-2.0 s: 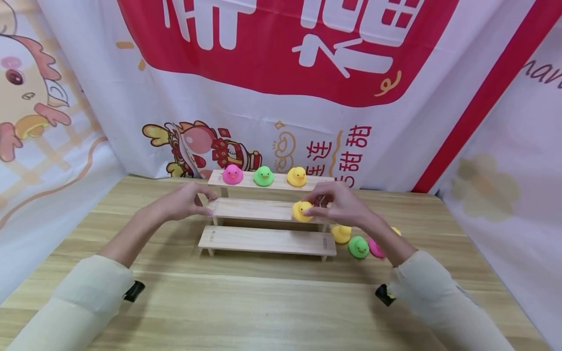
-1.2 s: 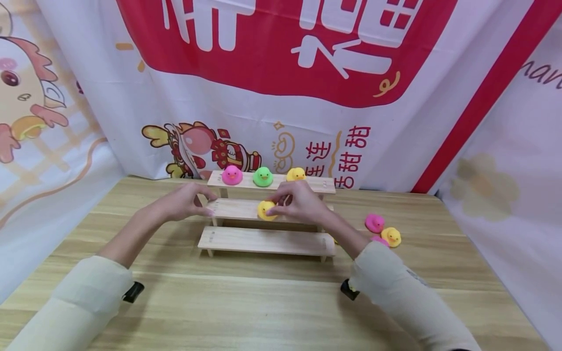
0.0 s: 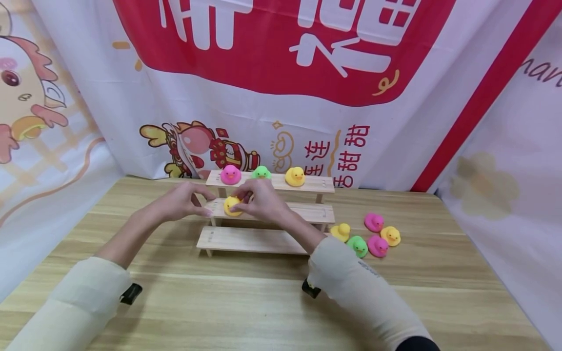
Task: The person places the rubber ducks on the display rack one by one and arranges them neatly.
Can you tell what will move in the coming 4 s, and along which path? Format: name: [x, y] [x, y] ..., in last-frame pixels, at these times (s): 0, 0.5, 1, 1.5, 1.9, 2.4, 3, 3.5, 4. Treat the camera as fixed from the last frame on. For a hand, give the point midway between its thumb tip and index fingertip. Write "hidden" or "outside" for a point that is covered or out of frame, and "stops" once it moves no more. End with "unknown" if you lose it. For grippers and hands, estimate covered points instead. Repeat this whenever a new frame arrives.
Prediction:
right hand: [226, 204] [221, 201] [221, 199] [237, 204] [266, 213] [304, 215] [338, 216] [341, 227] [339, 229]

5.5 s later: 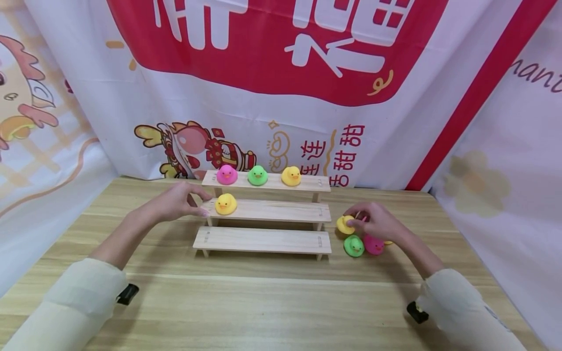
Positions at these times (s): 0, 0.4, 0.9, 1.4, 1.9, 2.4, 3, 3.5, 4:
yellow rubber duck: [346, 225] [347, 220] [345, 214] [325, 215] [308, 215] [289, 213] [274, 213] [263, 207] [257, 206]
right hand: [340, 221] [341, 216] [340, 210] [322, 210] [303, 211] [284, 210] [268, 209] [259, 205] [251, 203]

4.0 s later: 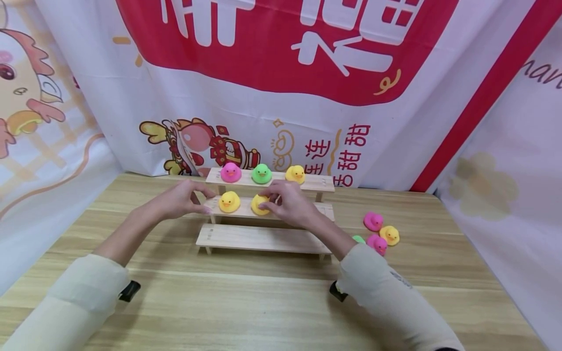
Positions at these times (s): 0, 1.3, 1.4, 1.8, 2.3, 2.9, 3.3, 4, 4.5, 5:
pink rubber duck: [373, 222] [373, 222] [373, 222] [373, 222] [373, 222] [374, 223] [374, 222] [366, 218] [354, 216] [346, 213]
right hand: [255, 202] [306, 204] [314, 205] [344, 211] [365, 211] [370, 220] [371, 218] [361, 214] [351, 214] [342, 210]

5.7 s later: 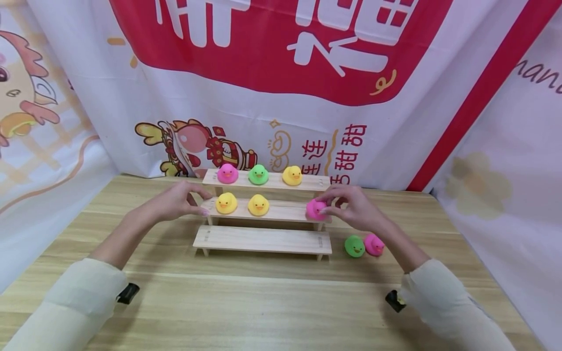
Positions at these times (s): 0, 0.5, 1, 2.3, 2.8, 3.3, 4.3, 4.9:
pink rubber duck: [317, 210] [305, 209] [296, 208] stops
right hand: [314, 207] [301, 206] [291, 204] [311, 204] [336, 218] [345, 233] [347, 245] [345, 239]

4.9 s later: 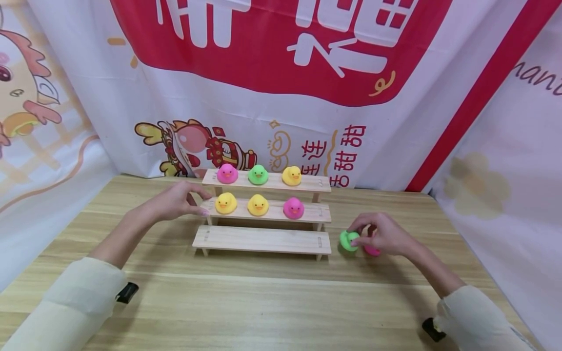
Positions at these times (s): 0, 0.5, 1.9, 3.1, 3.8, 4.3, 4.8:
green rubber duck: [350, 241] [347, 237] [327, 242] [305, 246] [287, 246] [265, 248] [246, 241]
right hand: [344, 239] [341, 236] [323, 238] [299, 243] [281, 245] [260, 245] [237, 239]

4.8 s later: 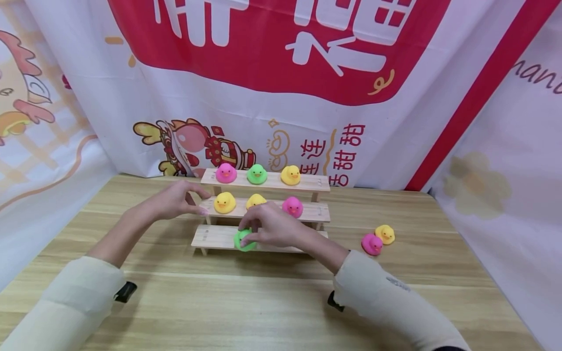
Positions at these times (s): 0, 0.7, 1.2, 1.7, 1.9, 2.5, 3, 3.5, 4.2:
green rubber duck: [245, 241] [222, 237] stops
right hand: [236, 239] [212, 234] [210, 234] [223, 236] [237, 236] [296, 239] [334, 233] [360, 235] [364, 241]

